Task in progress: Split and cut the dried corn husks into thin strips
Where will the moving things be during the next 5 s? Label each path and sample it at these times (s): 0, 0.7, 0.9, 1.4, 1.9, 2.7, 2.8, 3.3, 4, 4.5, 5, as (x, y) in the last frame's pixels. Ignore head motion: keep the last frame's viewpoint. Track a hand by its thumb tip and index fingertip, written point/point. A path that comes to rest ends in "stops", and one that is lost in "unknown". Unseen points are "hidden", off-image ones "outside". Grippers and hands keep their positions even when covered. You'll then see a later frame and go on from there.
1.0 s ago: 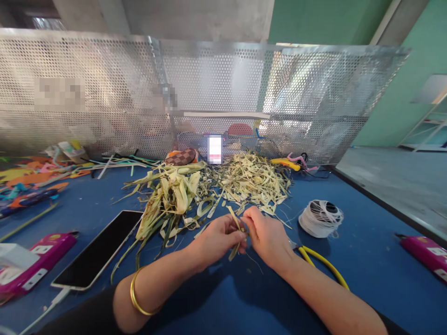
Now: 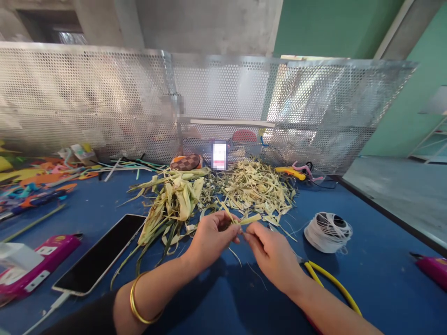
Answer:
knotted corn husk strips: (237, 223) (252, 257) (250, 243) (235, 231) (245, 235) (245, 233) (238, 225) (249, 250) (249, 255) (237, 233) (249, 242)
left hand: (243, 227)/(240, 224) (255, 268)/(250, 257) (258, 252)/(253, 241) (238, 237)/(237, 233) (251, 243)/(242, 235) (250, 239)/(240, 233) (242, 230)/(234, 227) (255, 259)/(246, 248) (254, 265)/(246, 253) (238, 236)/(232, 235) (235, 245)/(238, 248)
right hand: (245, 236)/(248, 247) (248, 238)/(255, 247) (247, 232)/(253, 242) (250, 235)/(246, 245) (245, 237)/(251, 247) (243, 236)/(249, 248) (242, 237)/(246, 250) (247, 242)/(253, 251) (247, 246)/(254, 253) (246, 239)/(248, 252) (248, 236)/(248, 244)

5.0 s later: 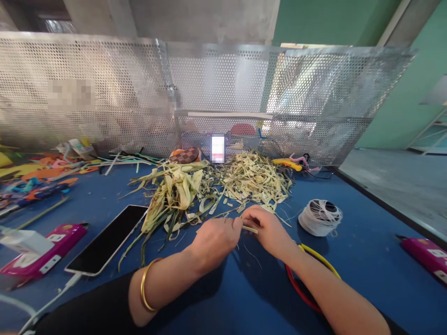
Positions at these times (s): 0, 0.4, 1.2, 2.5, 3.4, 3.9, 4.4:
knotted corn husk strips: (244, 227) (247, 239) (233, 246) (239, 249) stops
left hand: (231, 230)/(234, 233) (237, 244)/(236, 239) (231, 232)/(226, 238) (236, 236)/(237, 237) (241, 242)/(241, 245) (244, 240)/(240, 240) (243, 238)/(240, 241)
right hand: (244, 222)/(244, 230) (241, 228)/(241, 235) (238, 237)/(238, 246) (238, 237)/(238, 243) (248, 234)/(249, 237) (244, 224)/(244, 227) (247, 235)/(247, 239)

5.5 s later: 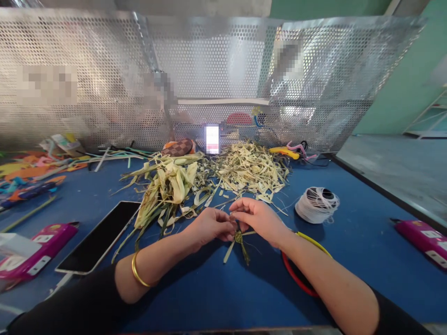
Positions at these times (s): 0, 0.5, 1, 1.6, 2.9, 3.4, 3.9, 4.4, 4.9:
knotted corn husk strips: (238, 237) (236, 237) (236, 237) (234, 234) (228, 235) (226, 234) (224, 230) (231, 227) (227, 224)
left hand: (240, 230)/(236, 230) (237, 224)/(235, 225) (238, 222)/(234, 226) (240, 224)/(233, 224) (228, 228)/(228, 227) (220, 224)/(224, 229) (227, 218)/(226, 222) (226, 216)/(227, 220) (225, 214)/(224, 218)
right hand: (234, 217)/(232, 215) (232, 230)/(236, 230) (232, 229)/(238, 231) (238, 226)/(242, 229) (233, 232)/(223, 216) (231, 233)/(223, 216) (230, 223)/(222, 219) (231, 219)/(233, 221) (233, 216)/(234, 220)

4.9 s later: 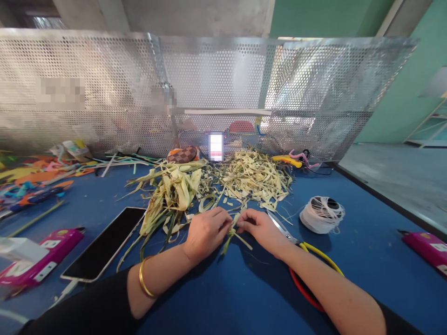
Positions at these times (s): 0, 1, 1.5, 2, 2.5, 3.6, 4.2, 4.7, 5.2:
knotted corn husk strips: (233, 232) (236, 234) (239, 234) (234, 227) (231, 232) (233, 239) (233, 238) (233, 237) (234, 243)
left hand: (230, 221)/(230, 226) (235, 222)/(235, 225) (233, 222)/(234, 225) (227, 219)/(225, 224) (225, 221)/(224, 225) (236, 222)/(230, 225) (238, 225)/(233, 228) (238, 221)/(234, 227) (242, 231)/(237, 235)
right hand: (238, 224)/(239, 227) (239, 221)/(237, 223) (237, 222)/(238, 228) (251, 227)/(249, 231) (239, 225)/(241, 233) (238, 227)/(242, 233) (236, 224)/(240, 231) (236, 225)/(239, 230) (235, 222)/(237, 227)

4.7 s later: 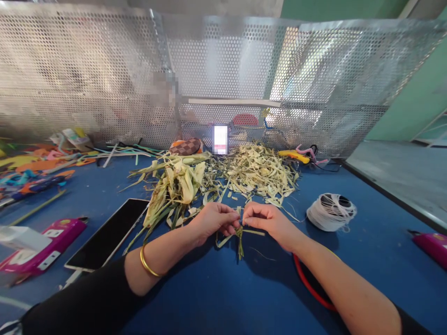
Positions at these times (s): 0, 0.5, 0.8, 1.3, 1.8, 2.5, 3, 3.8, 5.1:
left hand: (244, 215)/(239, 222) (248, 227)/(243, 230) (249, 228)/(243, 232) (245, 219)/(239, 222) (245, 218)/(239, 222) (245, 217)/(238, 219) (245, 216)/(238, 220) (244, 224)/(239, 220) (228, 220)/(231, 226)
right hand: (243, 220)/(245, 226) (241, 217)/(242, 222) (241, 217)/(242, 222) (244, 223)/(242, 223) (239, 224)/(242, 227) (240, 223)/(241, 227) (243, 221)/(243, 224) (245, 223)/(243, 222) (242, 226)/(231, 212)

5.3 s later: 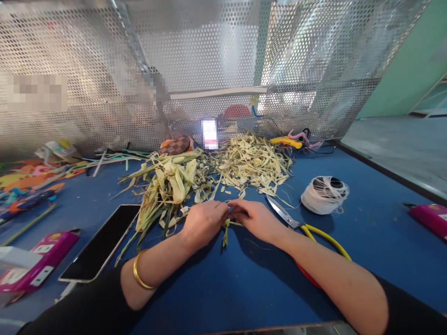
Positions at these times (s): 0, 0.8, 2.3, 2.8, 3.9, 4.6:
knotted corn husk strips: (227, 222) (230, 218) (226, 227) (236, 204) (216, 203) (207, 195)
left hand: (225, 212)/(225, 217) (229, 209)/(230, 214) (228, 206)/(227, 210) (242, 211)/(235, 206) (224, 201)/(223, 207) (214, 194)/(211, 199)
right hand: (236, 216)/(222, 208) (236, 210)/(238, 215) (226, 217)/(229, 215) (241, 197)/(243, 197) (265, 210)/(265, 204) (310, 253)/(297, 222)

